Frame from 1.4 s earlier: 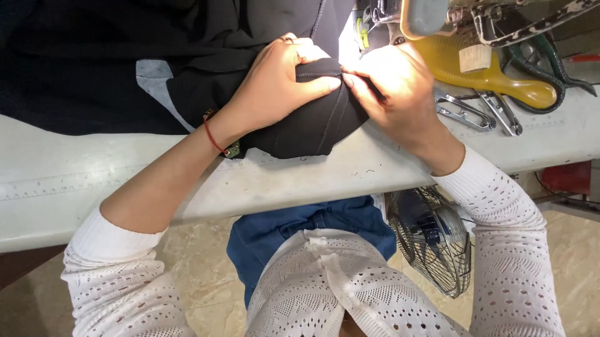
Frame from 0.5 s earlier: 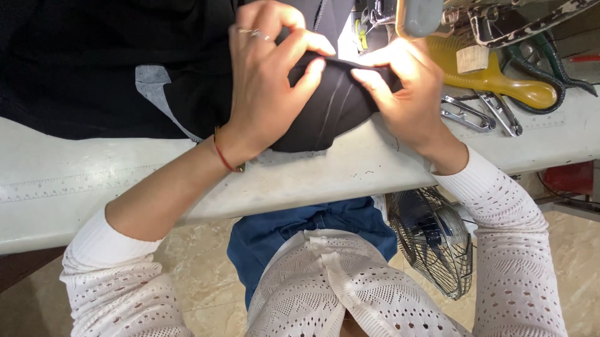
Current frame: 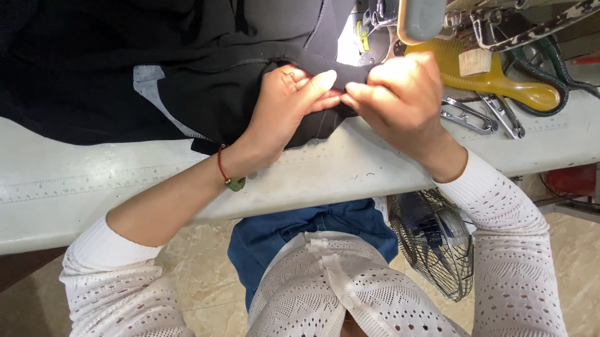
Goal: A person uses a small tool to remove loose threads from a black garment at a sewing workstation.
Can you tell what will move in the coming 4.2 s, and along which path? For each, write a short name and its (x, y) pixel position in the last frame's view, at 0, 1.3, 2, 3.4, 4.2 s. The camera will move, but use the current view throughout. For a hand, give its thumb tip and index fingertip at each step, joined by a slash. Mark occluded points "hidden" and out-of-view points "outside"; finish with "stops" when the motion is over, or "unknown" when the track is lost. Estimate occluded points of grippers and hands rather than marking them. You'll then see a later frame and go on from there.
left hand: (333, 75)/(301, 93) (345, 93)/(350, 72) (336, 90)/(326, 94) (342, 92)/(328, 102) (337, 90)/(336, 96)
right hand: (344, 95)/(356, 90) (363, 66)/(365, 78) (352, 80)/(358, 80) (374, 72)/(387, 79) (369, 91)/(368, 56)

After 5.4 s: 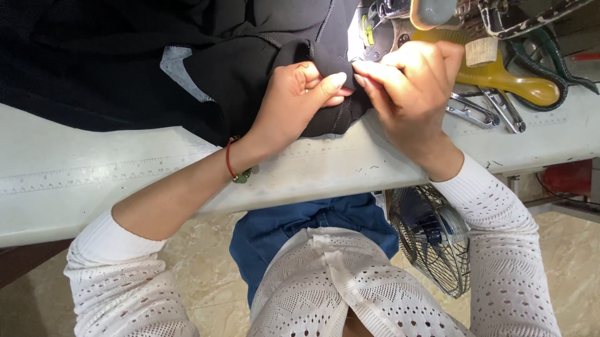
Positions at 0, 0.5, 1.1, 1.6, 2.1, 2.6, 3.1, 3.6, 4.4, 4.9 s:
left hand: (343, 78)/(311, 92) (348, 86)/(345, 94) (354, 97)/(334, 109) (359, 113)/(354, 113) (355, 93)/(328, 28) (329, 72)/(328, 75) (325, 66)/(304, 92) (329, 77)/(316, 100) (331, 75)/(325, 92) (284, 41)/(276, 43)
right hand: (361, 67)/(364, 65) (405, 84)/(402, 89) (426, 87)/(418, 94) (483, 75)/(483, 82) (372, 103)/(387, 97) (393, 83)/(408, 67) (373, 79)/(371, 77) (353, 78)/(364, 82) (423, 66)/(425, 73) (367, 68)/(364, 60)

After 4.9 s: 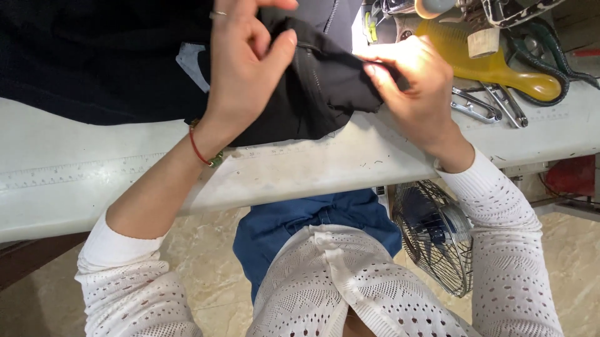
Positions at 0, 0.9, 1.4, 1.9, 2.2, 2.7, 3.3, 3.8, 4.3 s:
black garment: (204, 60) (215, 57) (218, 55) (216, 55) (218, 55) (213, 56) stops
left hand: (288, 35)/(280, 36) (330, 75)/(345, 89) (335, 83)/(350, 86) (330, 76)/(347, 86) (323, 76)/(299, 93) (336, 77)/(338, 70) (331, 75)/(328, 59) (329, 78)/(293, 93) (323, 72)/(323, 70)
right hand: (369, 62)/(366, 54) (362, 64)/(370, 70) (356, 64)/(366, 72) (366, 73)/(378, 73) (380, 71)/(381, 91) (354, 89)/(356, 99) (358, 69)/(358, 66) (352, 56)/(352, 78) (389, 55)/(391, 59)

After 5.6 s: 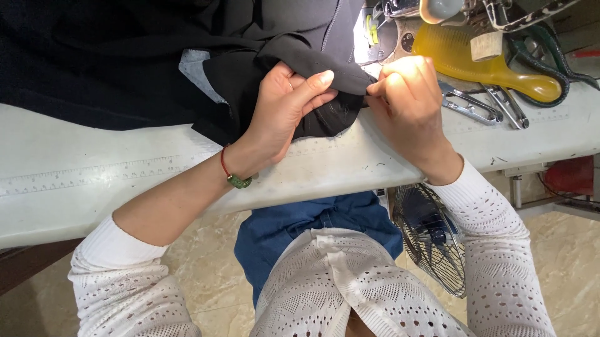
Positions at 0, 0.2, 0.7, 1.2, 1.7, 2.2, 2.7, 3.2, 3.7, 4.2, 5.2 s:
black garment: (215, 64) (215, 63) (216, 63) (221, 62) (222, 62) (228, 59) stops
left hand: (330, 75)/(327, 65) (322, 71)/(317, 66) (299, 37)/(312, 32) (290, 43)/(283, 57) (309, 50)/(313, 59) (342, 63)/(337, 47) (345, 69)/(332, 55) (345, 82)/(321, 71) (341, 69)/(329, 58) (347, 75)/(330, 55) (347, 80)/(326, 71)
right hand: (377, 76)/(383, 95) (380, 76)/(388, 96) (353, 101)/(366, 95) (372, 77)/(385, 92) (360, 86)/(369, 76) (358, 59)/(361, 55) (363, 59)/(361, 60) (360, 71)/(364, 75) (379, 59)/(369, 49) (365, 64)/(366, 58) (364, 69)/(366, 65)

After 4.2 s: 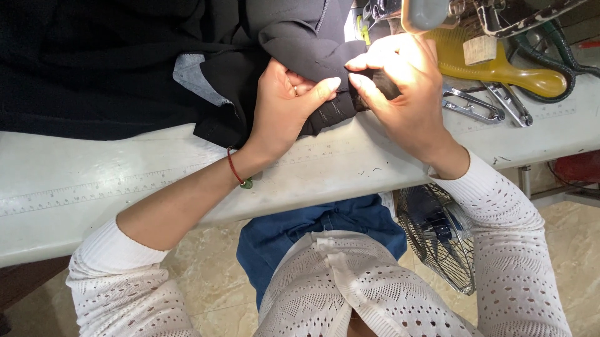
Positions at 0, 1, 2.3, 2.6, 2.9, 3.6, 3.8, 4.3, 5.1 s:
left hand: (336, 82)/(318, 62) (337, 87)/(315, 78) (336, 89)/(315, 78) (334, 87)/(316, 69) (334, 87)/(316, 71) (328, 75)/(295, 112) (327, 74)/(308, 101) (336, 81)/(346, 34) (339, 85)/(334, 74)
right hand: (354, 71)/(354, 64) (353, 75)/(355, 71) (366, 65)/(372, 70) (359, 73)/(358, 72) (357, 75)/(356, 71) (357, 70)/(355, 66) (345, 78)/(352, 73) (368, 70)/(363, 62) (372, 61)/(375, 51)

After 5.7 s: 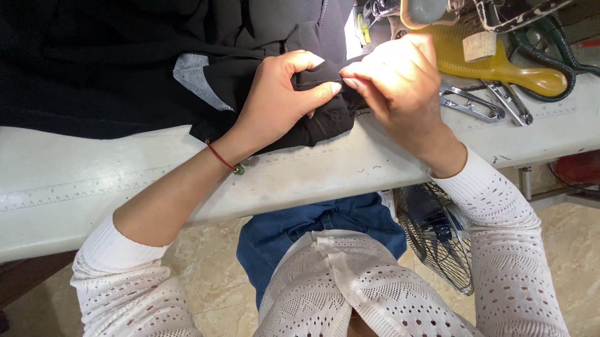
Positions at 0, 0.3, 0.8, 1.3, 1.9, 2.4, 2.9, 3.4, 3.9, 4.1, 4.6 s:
left hand: (336, 84)/(324, 90) (332, 87)/(315, 94) (339, 84)/(337, 86) (344, 89)/(335, 78) (329, 71)/(336, 75) (319, 71)/(329, 82) (318, 66)/(335, 57) (329, 71)/(310, 59) (332, 74)/(312, 61) (332, 76)/(312, 63) (338, 77)/(304, 62)
right hand: (345, 73)/(348, 70) (348, 72)/(352, 80) (364, 64)/(362, 34) (380, 53)/(381, 61) (380, 52)/(382, 61) (380, 49)/(380, 62) (366, 66)/(366, 69) (356, 73)/(356, 73) (384, 52)/(387, 51) (416, 63)/(417, 58) (428, 97)/(449, 76)

